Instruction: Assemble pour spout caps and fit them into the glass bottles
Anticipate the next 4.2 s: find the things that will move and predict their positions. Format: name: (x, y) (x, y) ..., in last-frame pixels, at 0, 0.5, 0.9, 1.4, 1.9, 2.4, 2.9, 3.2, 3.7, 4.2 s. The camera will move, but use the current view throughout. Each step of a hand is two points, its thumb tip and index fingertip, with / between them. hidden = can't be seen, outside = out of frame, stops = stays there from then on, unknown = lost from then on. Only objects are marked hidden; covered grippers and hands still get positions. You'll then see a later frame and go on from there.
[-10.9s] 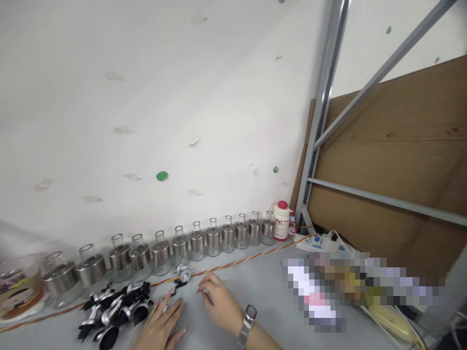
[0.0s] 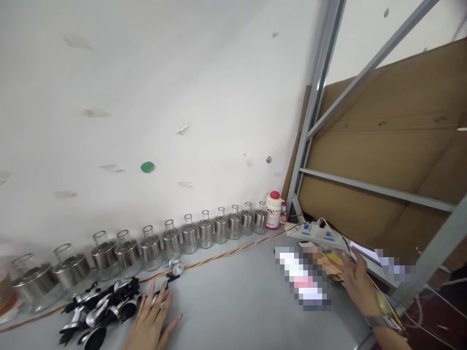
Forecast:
silver spout cover: hidden hidden hidden hidden hidden (150, 290) (54, 292) (46, 300) (71, 290) (107, 283)
left hand: (174, 319)/(172, 292) (173, 319)/(173, 293) (175, 319)/(172, 292) (170, 314)/(167, 286) (159, 306)/(163, 281) (143, 289)/(147, 280) (46, 298)/(51, 287) (38, 300)/(45, 290) (79, 292)/(80, 282) (93, 285)/(110, 273)

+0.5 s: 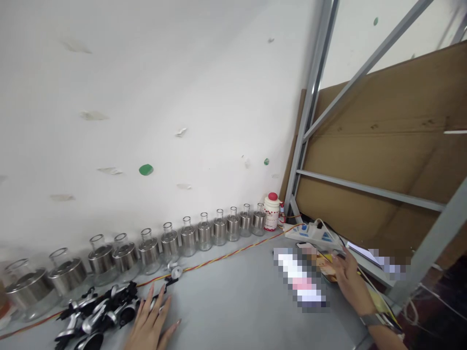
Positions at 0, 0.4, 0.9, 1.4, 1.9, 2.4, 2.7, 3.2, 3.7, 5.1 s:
silver spout cover: hidden hidden hidden hidden (148, 294) (50, 298) (41, 307) (68, 296) (104, 288) (151, 303)
black spout stopper: hidden hidden hidden hidden hidden hidden hidden hidden (143, 281) (155, 302)
left hand: (172, 324)/(172, 297) (174, 323)/(171, 296) (169, 319)/(165, 290) (158, 311)/(162, 285) (141, 294)/(146, 284) (41, 304)/(47, 293) (33, 307)/(40, 297) (76, 298)/(77, 288) (91, 291)/(108, 278) (161, 310)/(161, 288)

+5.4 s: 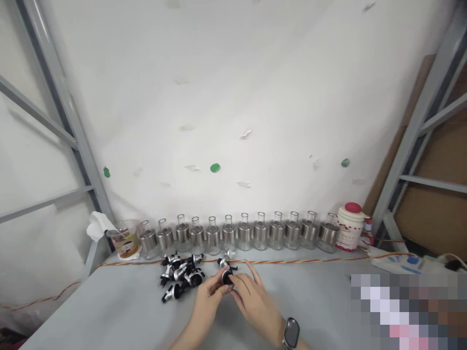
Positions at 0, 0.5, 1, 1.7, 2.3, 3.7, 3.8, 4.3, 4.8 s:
silver spout cover: (225, 277) (225, 279) (221, 274) (230, 289) (233, 294) (234, 291) (234, 288) hidden hidden
black spout stopper: (228, 278) (227, 280) (222, 276) (233, 288) (236, 295) (239, 292) (239, 289) (229, 285) (206, 267)
left hand: (231, 286)/(230, 269) (231, 286)/(229, 271) (227, 281)/(229, 273) (231, 298)/(235, 277) (234, 305)/(237, 296) (236, 289)/(239, 307) (234, 284)/(239, 293) (234, 290)/(233, 275) (209, 261)/(211, 262)
right hand: (236, 289)/(227, 280) (236, 289)/(225, 283) (250, 286)/(239, 265) (237, 282)/(238, 294) (235, 282)/(236, 298) (238, 282)/(240, 296) (239, 282)/(240, 293) (246, 276)/(237, 292) (236, 273)/(230, 265)

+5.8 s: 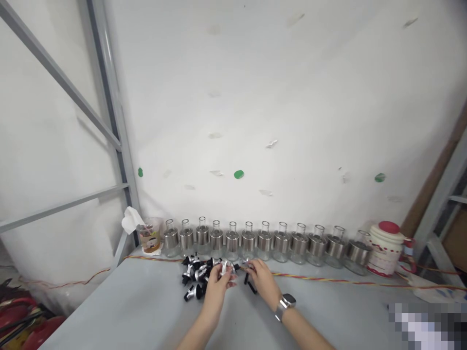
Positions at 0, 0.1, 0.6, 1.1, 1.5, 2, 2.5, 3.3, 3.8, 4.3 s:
silver spout cover: (225, 267) (229, 271) (250, 286) (260, 299) (263, 303) (263, 301) (262, 299) (258, 295) (246, 284) (241, 279)
black spout stopper: (222, 273) (226, 277) (248, 293) (258, 310) (262, 315) (261, 313) (260, 309) (254, 304) (240, 290) (236, 287)
left hand: (231, 267)/(228, 265) (236, 271)/(234, 271) (253, 287)/(255, 290) (254, 287)/(264, 303) (259, 295)/(265, 305) (257, 290)/(269, 305) (256, 289)/(269, 304) (252, 285)/(262, 298) (255, 287)/(250, 283) (248, 281)/(245, 279)
right hand: (250, 268)/(246, 268) (254, 266)/(252, 269) (269, 276)/(266, 278) (276, 274)/(273, 275) (265, 280)/(256, 279) (265, 282)/(257, 278) (266, 284)/(258, 281) (266, 290)/(258, 277) (253, 267)/(249, 260) (266, 270)/(260, 265)

